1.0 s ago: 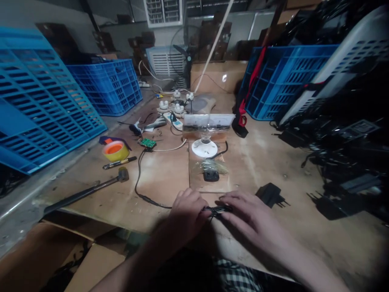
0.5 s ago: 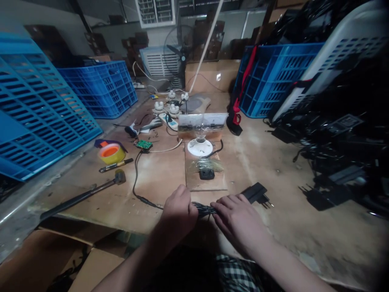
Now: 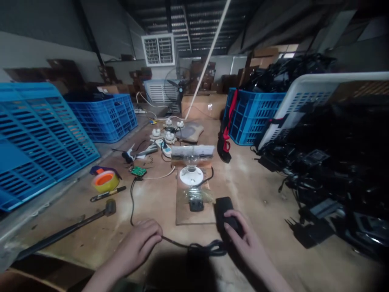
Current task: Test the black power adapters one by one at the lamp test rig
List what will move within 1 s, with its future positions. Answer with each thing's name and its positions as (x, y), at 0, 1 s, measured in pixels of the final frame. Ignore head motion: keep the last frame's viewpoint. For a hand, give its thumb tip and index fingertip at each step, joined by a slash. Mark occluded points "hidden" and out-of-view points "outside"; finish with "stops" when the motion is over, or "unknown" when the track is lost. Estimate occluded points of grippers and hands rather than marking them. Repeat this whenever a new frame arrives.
black power adapter: (226, 214) (205, 207)
black test lead cable: (132, 211) (140, 199)
left hand: (161, 233)/(160, 242) (188, 239)/(187, 236)
right hand: (222, 221)/(224, 216) (213, 218)/(211, 214)

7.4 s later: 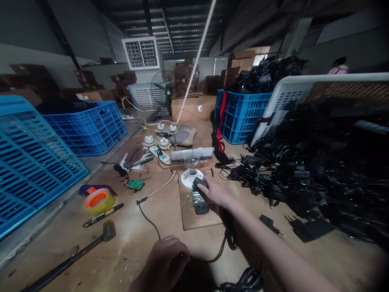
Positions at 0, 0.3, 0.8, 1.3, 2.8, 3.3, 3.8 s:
black power adapter: (199, 185) (214, 184) (205, 212) (206, 210) (234, 212) (260, 215) (260, 215)
left hand: (184, 252)/(187, 260) (183, 253)/(186, 259) (182, 258)/(186, 258) (188, 251)/(187, 239) (186, 251)/(186, 240) (181, 255)/(185, 252) (180, 274)/(187, 279)
right hand: (199, 181)/(201, 175) (210, 191)/(212, 183) (204, 213)/(209, 200) (205, 214)/(209, 199) (233, 211)/(232, 206) (256, 165)/(251, 165) (234, 247)/(218, 241)

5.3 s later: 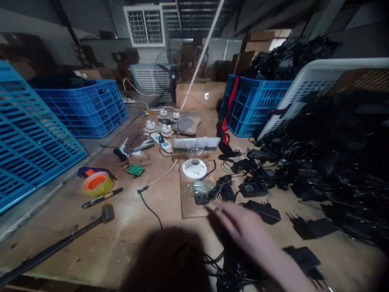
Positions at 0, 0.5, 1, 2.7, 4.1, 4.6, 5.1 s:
black power adapter: (227, 192) (224, 185) (210, 209) (209, 207) (277, 209) stops
black power adapter: (252, 189) (252, 189) (252, 189) (252, 189) (252, 189) (252, 189) (264, 195)
left hand: (182, 245)/(192, 244) (181, 240)/(186, 241) (184, 246)/(186, 240) (186, 239)/(186, 229) unknown
right hand: (218, 214)/(209, 202) (223, 177)/(225, 167) (223, 198)/(219, 184) (218, 202)/(214, 186) (243, 204)/(241, 212) (221, 185)/(217, 183) (213, 190)/(208, 187)

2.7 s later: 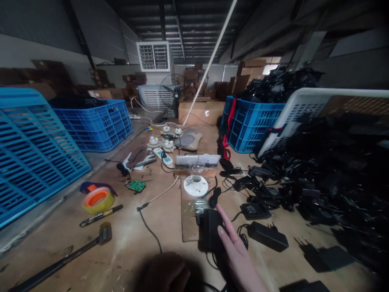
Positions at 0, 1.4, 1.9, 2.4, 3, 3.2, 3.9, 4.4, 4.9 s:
black power adapter: (211, 230) (281, 236) stops
black power adapter: (255, 211) (255, 211) (255, 211) (267, 218) (266, 218) (266, 216) (249, 222) stops
black test lead cable: (151, 232) hidden (150, 233) (146, 230) (150, 229) (151, 228) (135, 230) (121, 245) (122, 244)
right hand: (221, 224)/(217, 206) (248, 228)/(245, 237) (224, 205)/(220, 202) (215, 210)/(210, 207) (210, 284)/(200, 289) (210, 284)/(203, 289) (238, 248)/(233, 247) (216, 264)/(204, 249) (215, 256)/(213, 264)

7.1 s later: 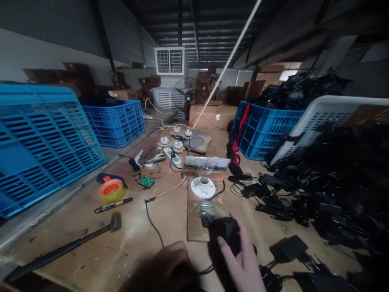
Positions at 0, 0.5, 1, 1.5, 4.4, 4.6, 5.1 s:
black power adapter: (226, 233) (218, 230) (218, 229) (218, 229) hidden hidden hidden
black power adapter: hidden hidden hidden hidden (276, 215) (274, 221) (271, 224)
left hand: (187, 277)/(194, 275) (184, 262)/(188, 256) unknown
right hand: (222, 234)/(230, 214) (214, 228)/(223, 212) (212, 227)/(222, 213) (212, 227)/(221, 213) (254, 235)/(245, 225) (248, 280)/(236, 271) (210, 271)/(200, 267)

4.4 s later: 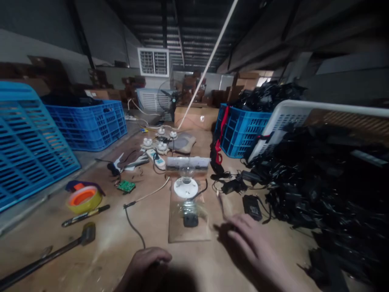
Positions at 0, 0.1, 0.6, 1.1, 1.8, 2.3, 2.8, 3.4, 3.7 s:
black power adapter: (252, 208) (249, 214) (246, 217) (243, 217) (234, 228) (232, 236) (233, 237) (247, 268) (259, 257)
black test lead cable: (134, 230) (138, 230) (133, 237) (136, 237) (127, 232) (127, 233) (124, 220) (122, 220) (127, 227)
left hand: (163, 263)/(168, 258) (161, 264)/(165, 262) (164, 275)/(166, 275) (168, 289)/(174, 282) outside/(190, 271) outside/(188, 291) (139, 274)/(147, 261) (141, 252)/(149, 246) (148, 265)/(153, 269)
right hand: (232, 229)/(225, 221) (227, 274)/(217, 267) (192, 271)/(183, 269) (209, 262)/(204, 245) (214, 275)/(210, 278) (208, 277)/(206, 278) (252, 228)/(244, 208) (258, 261)/(239, 243) (264, 249)/(249, 232)

